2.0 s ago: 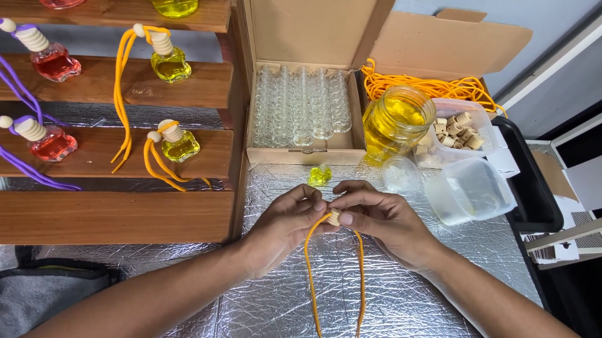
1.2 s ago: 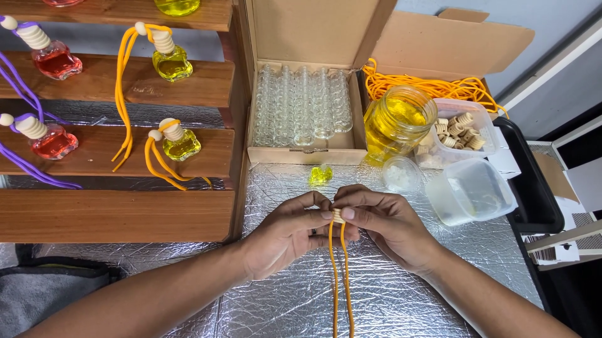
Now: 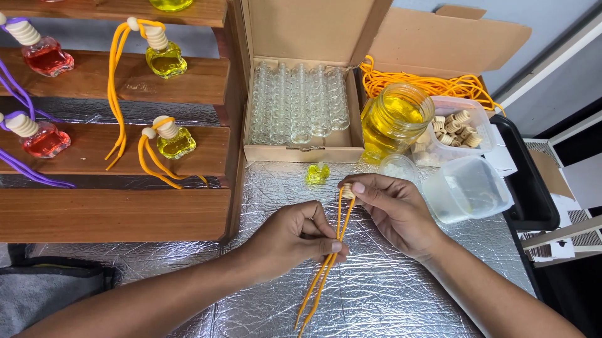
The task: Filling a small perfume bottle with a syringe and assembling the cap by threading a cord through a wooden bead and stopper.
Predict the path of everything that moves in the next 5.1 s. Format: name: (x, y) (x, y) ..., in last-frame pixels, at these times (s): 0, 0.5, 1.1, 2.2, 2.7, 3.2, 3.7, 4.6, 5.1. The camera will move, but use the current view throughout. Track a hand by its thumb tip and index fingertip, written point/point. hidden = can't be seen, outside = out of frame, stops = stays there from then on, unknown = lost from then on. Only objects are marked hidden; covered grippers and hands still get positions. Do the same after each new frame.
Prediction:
small glass bottle of yellow perfume: (318, 173) (318, 173) (318, 173) (310, 165) (339, 205) (333, 210) (331, 206) (331, 211) (333, 212)
ribbed wooden cap: (348, 192) (344, 195) (339, 194) (338, 195) (345, 189) (339, 194) stops
orange cord: (328, 261) (338, 265) (340, 258) (350, 254) (355, 239) (350, 233) (354, 229) (359, 234) (361, 235)
left hand: (339, 248)/(330, 240) (338, 312)/(347, 306) outside (318, 192)/(321, 173) (345, 237)/(346, 226) (334, 227)/(327, 220) (332, 218)/(333, 204) (334, 220)/(327, 202) (332, 224)/(326, 203)
right hand: (357, 191)/(345, 183) (353, 195)/(342, 184) (347, 195)/(338, 188) (344, 194)/(335, 188) (350, 190)/(343, 183) (347, 199)/(339, 180) (347, 200)/(338, 182) (343, 208)/(335, 189) (343, 207)/(336, 190)

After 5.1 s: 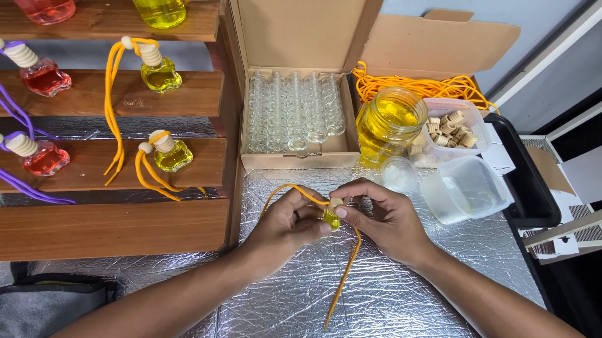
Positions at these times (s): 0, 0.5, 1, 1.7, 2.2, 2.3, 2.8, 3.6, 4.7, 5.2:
small glass bottle of yellow perfume: (330, 218) (328, 219) (331, 220) (329, 220) (329, 220) (330, 221) (328, 226) (331, 231) (322, 214) (325, 204)
ribbed wooden cap: (336, 203) (336, 203) (336, 206) (338, 207) (336, 209) (337, 210) (337, 214) (336, 219) (326, 199) (327, 191)
orange cord: (358, 239) (356, 240) (355, 239) (350, 240) (350, 241) (350, 241) (350, 242) (349, 245) (316, 246) (310, 241)
left hand: (329, 230)/(323, 208) (321, 222)/(322, 216) (335, 234)/(332, 212) (335, 231)/(334, 206) (335, 230)/(345, 216) (335, 230)/(344, 216) (338, 237)/(337, 218) (342, 251)/(335, 227) (314, 207)/(325, 197) (307, 208)/(325, 184)
right hand: (339, 213)/(332, 195) (340, 211)/(334, 194) (340, 213)/(333, 198) (341, 212)/(330, 200) (338, 215)/(322, 199) (339, 213)/(323, 203) (337, 217)/(323, 209) (338, 222)/(321, 215) (327, 226)/(336, 180) (331, 213)/(326, 184)

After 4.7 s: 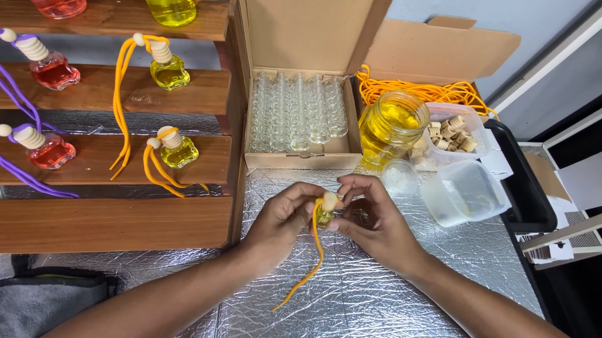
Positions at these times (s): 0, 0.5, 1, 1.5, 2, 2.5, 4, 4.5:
small glass bottle of yellow perfume: (325, 215) (328, 205) stops
orange cord: (319, 246) (313, 241) (317, 237) (316, 234) (312, 220) (307, 218) (322, 232) (323, 240)
left hand: (317, 208)/(328, 198) (310, 208)/(328, 185) (312, 212)/(333, 185) (315, 214)/(320, 181) (300, 281)/(309, 291) (279, 283)/(299, 292) (327, 227)/(327, 228) (327, 232)/(331, 231)
right hand: (330, 226)/(340, 182) (334, 214)/(330, 185) (338, 216)/(334, 190) (338, 210)/(334, 187) (333, 235)/(333, 229) (331, 254)/(336, 249) (329, 236)/(334, 235) (335, 230)/(332, 221)

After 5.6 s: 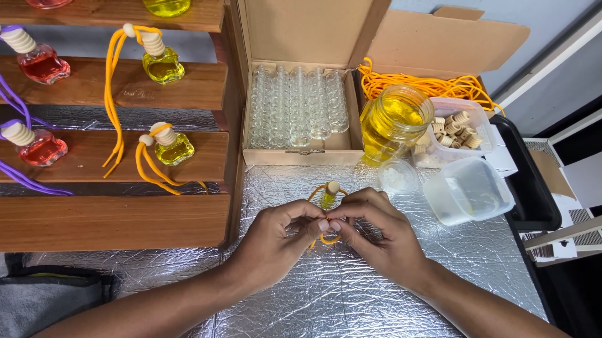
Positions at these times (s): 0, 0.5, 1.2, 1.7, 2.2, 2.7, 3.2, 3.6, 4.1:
orange cord: (326, 238) (332, 235) (332, 235) (336, 237) (357, 222) stops
left hand: (328, 225)/(331, 230) (330, 233)/(335, 228) (330, 229)/(335, 227) (331, 234)/(337, 229) stops
right hand: (334, 230)/(329, 214) (336, 226)/(336, 222) (342, 225)/(334, 214) (341, 227)/(339, 223) (392, 202)/(388, 200) (454, 130)/(455, 141) (456, 127)/(439, 126) (457, 117)/(462, 126) (452, 118)/(446, 131)

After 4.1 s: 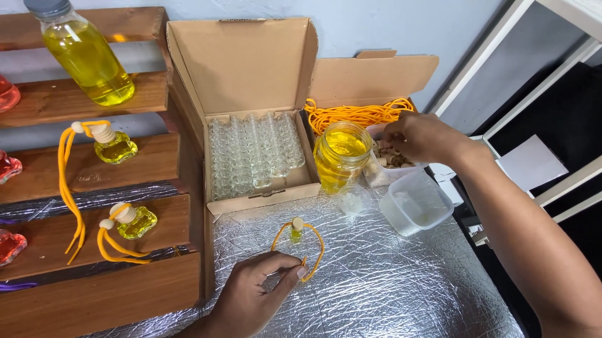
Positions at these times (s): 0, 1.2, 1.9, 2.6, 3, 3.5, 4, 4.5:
right hand: (389, 142)/(388, 153) (383, 153)/(372, 154) (382, 156)/(390, 162) (380, 145)/(382, 152) (383, 159)/(390, 171) (380, 150)/(374, 155) (381, 155)/(380, 161) (381, 142)/(388, 148)

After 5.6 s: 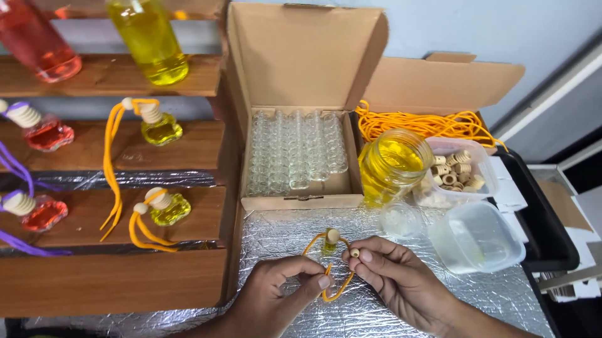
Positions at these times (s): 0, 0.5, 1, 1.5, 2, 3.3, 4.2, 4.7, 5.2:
orange cord: (337, 293) (337, 299) (334, 298) (334, 298) (330, 299) (316, 294) (344, 283) (359, 292) (332, 304)
small round wooden bead: (355, 253) (348, 263) (345, 276) (343, 280) (338, 287) (336, 287) (333, 288) (332, 259) (329, 258)
left hand: (327, 279)/(328, 289) (332, 285)/(329, 294) (332, 291)/(336, 294) (332, 297)/(334, 300) (334, 301)/(332, 306) (329, 295)/(336, 283) (334, 304)/(332, 293) (334, 273)/(334, 269) (326, 264)/(329, 267)
right hand: (365, 260)/(352, 246) (358, 270)/(349, 258) (352, 289)/(347, 272) (354, 293)/(351, 283) (346, 300)/(341, 280) (344, 291)/(342, 285) (361, 299)/(364, 286) (390, 332)/(398, 325) outside

